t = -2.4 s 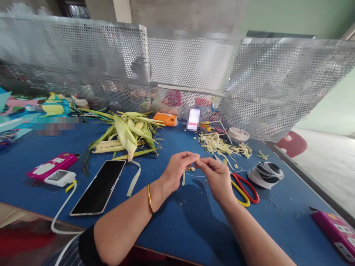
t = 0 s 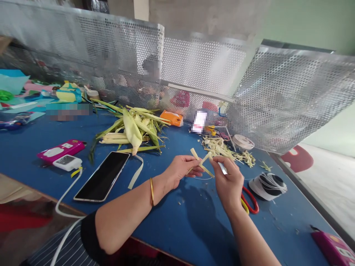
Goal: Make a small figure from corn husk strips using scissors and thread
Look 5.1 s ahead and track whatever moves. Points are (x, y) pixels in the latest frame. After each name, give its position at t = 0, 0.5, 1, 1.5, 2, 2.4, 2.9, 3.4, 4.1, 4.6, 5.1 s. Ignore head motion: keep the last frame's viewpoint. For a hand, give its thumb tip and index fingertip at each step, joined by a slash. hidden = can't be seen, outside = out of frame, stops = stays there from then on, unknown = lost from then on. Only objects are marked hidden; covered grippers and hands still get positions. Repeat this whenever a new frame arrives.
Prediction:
left hand: (205, 160)/(204, 164) (206, 161)/(206, 161) (207, 165)/(207, 162) (204, 162)/(206, 161) (204, 161)/(205, 162) (204, 162)/(203, 162) (204, 162)/(202, 162) (204, 165)/(206, 167) (210, 168)/(205, 165) (212, 167)/(205, 162) (207, 168)/(203, 164)
right hand: (213, 161)/(211, 163) (207, 164)/(203, 167) (208, 164)/(205, 167) (206, 164)/(206, 167) (207, 164)/(205, 167) (206, 164)/(204, 167) (201, 170)/(194, 172) (206, 165)/(206, 167) (210, 163)/(211, 165) (208, 164)/(212, 156) (205, 164)/(208, 165)

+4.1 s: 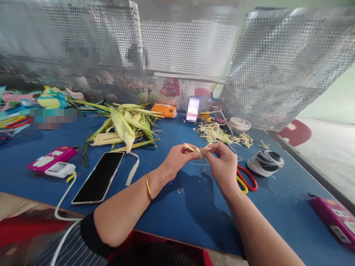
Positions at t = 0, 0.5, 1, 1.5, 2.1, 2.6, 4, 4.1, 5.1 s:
cross-shaped corn husk figure: (199, 151) (198, 154) (195, 155) (195, 155) (194, 152) (191, 157) (191, 154) (192, 155) (194, 152)
left hand: (204, 154)/(199, 152) (205, 154)/(198, 149) (201, 155)/(197, 152) (201, 155)/(197, 153) (199, 153)/(196, 153) (196, 153)/(194, 154) (197, 152)/(195, 155) (198, 152)/(196, 155) (195, 150)/(196, 148)
right hand: (204, 150)/(205, 151) (202, 151)/(205, 143) (199, 151)/(202, 151) (200, 151)/(202, 151) (201, 151)/(202, 148) (200, 154)/(193, 156) (197, 153)/(195, 152) (200, 151)/(197, 153) (203, 148)/(200, 149)

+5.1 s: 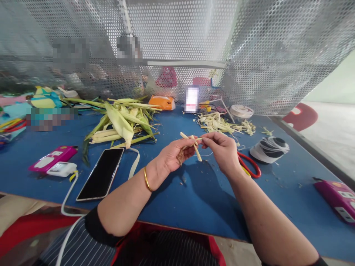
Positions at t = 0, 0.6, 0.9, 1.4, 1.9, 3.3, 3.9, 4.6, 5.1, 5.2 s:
cross-shaped corn husk figure: (194, 143) (186, 137) (186, 138) (193, 145) (191, 144) (194, 144) (196, 147) (191, 139) (190, 141) (192, 142)
length of thin white thread: (205, 155) (196, 154) (204, 143) (197, 145) (199, 146) (200, 146) (200, 145) (205, 165) hidden hidden
left hand: (195, 141)/(196, 139) (189, 135)/(189, 134) (190, 136)/(190, 135) (196, 142)/(196, 141) (196, 142)/(196, 142) (203, 144)/(200, 143) (206, 150)/(202, 147) (196, 139)/(195, 137) (199, 142)/(197, 141) (201, 144)/(198, 142)
right hand: (203, 139)/(200, 139) (198, 152)/(197, 154) (203, 139)/(206, 143) (201, 145)/(199, 144) (202, 147)/(202, 148) (203, 146)/(204, 147) (202, 143)/(203, 147) (195, 145)/(198, 152) (200, 143)/(194, 147) (201, 142)/(196, 147)

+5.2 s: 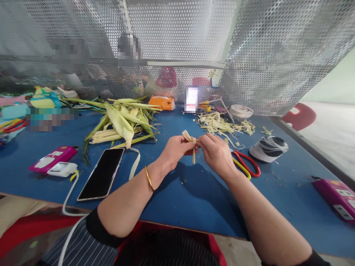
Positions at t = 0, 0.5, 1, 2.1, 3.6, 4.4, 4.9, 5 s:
cross-shaped corn husk figure: (192, 141) (198, 146) (192, 141) (199, 143) (191, 140) (194, 138) (189, 136) (189, 137)
left hand: (201, 143)/(199, 142) (204, 150)/(200, 146) (198, 141)/(195, 141) (205, 145)/(201, 142) (203, 145)/(196, 143) (197, 138)/(194, 136) (190, 137)/(188, 135) (193, 140)/(190, 139)
right hand: (201, 142)/(197, 147) (201, 139)/(203, 146) (202, 140)/(201, 145) (201, 143)/(203, 147) (201, 145)/(199, 151) (203, 139)/(204, 140) (192, 152)/(189, 157) (192, 152)/(189, 158)

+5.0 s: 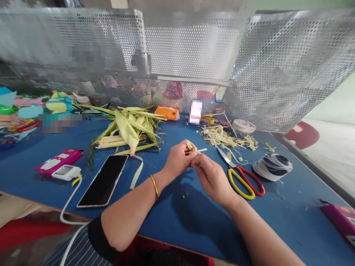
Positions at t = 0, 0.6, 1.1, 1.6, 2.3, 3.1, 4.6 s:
cross-shaped corn husk figure: (194, 149) (201, 153) (193, 148) (205, 166) (192, 146) (198, 155) (192, 178)
length of thin white thread: hidden hidden (195, 157) (209, 159) (195, 155) (202, 154) (191, 165)
left hand: (197, 152)/(195, 151) (205, 154)/(201, 152) (194, 148)/(194, 147) (205, 167)/(206, 163) (192, 145)/(192, 145) (193, 156)/(197, 157) (189, 168)/(189, 167)
right hand: (197, 165)/(194, 171) (207, 156)/(208, 161) (199, 165)/(197, 170) (212, 150)/(213, 154) (199, 161)/(201, 167) (207, 151)/(206, 154) (196, 162)/(196, 166)

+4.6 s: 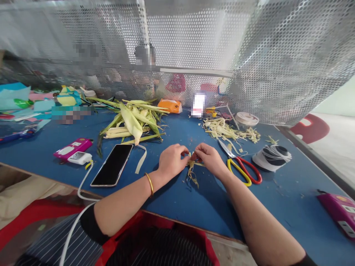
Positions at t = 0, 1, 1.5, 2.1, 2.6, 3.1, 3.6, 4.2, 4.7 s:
left hand: (188, 157)/(189, 156) (192, 155)/(191, 158) (191, 153)/(192, 156) (197, 159)/(196, 162) (197, 163)/(197, 163) (195, 157)/(195, 158) (195, 154)/(194, 158) stops
right hand: (195, 151)/(196, 155) (194, 152)/(197, 154) (193, 152)/(195, 156) (193, 148)/(195, 150) (194, 147)/(196, 146) (194, 159)/(197, 161) (194, 157)/(196, 161) (194, 158)/(197, 163) (195, 155)/(198, 159)

